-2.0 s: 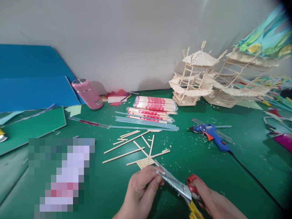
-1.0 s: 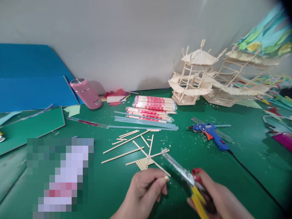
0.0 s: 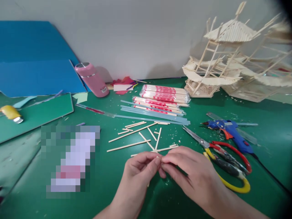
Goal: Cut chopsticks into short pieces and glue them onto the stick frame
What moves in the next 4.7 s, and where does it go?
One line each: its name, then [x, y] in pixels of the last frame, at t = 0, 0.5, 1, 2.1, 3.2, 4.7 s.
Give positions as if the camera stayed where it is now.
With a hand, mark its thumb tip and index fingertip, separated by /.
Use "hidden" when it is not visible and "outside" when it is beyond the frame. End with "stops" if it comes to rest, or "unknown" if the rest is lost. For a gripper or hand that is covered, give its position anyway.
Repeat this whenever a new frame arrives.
short chopstick piece: [162, 160] [156, 161] [155, 161] [159, 160] stops
left hand: [163, 160]/[167, 164] [147, 159]/[154, 156] [150, 162]/[155, 160] [151, 161]/[153, 162] [150, 162]/[154, 162] [153, 165]/[158, 159]
right hand: [166, 166]/[160, 165] [164, 161]/[159, 164] [162, 161]/[157, 164] [164, 160]/[162, 159] [164, 160]/[162, 160] [165, 160]/[165, 165]

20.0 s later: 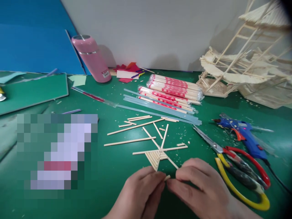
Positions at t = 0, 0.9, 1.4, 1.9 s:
short chopstick piece: [167, 178] [162, 159] stops
left hand: [161, 181]/[172, 185] [154, 164]/[160, 166] stops
right hand: [174, 181]/[176, 187] [172, 158]/[168, 161] [171, 160]/[167, 162] [169, 162]/[165, 162]

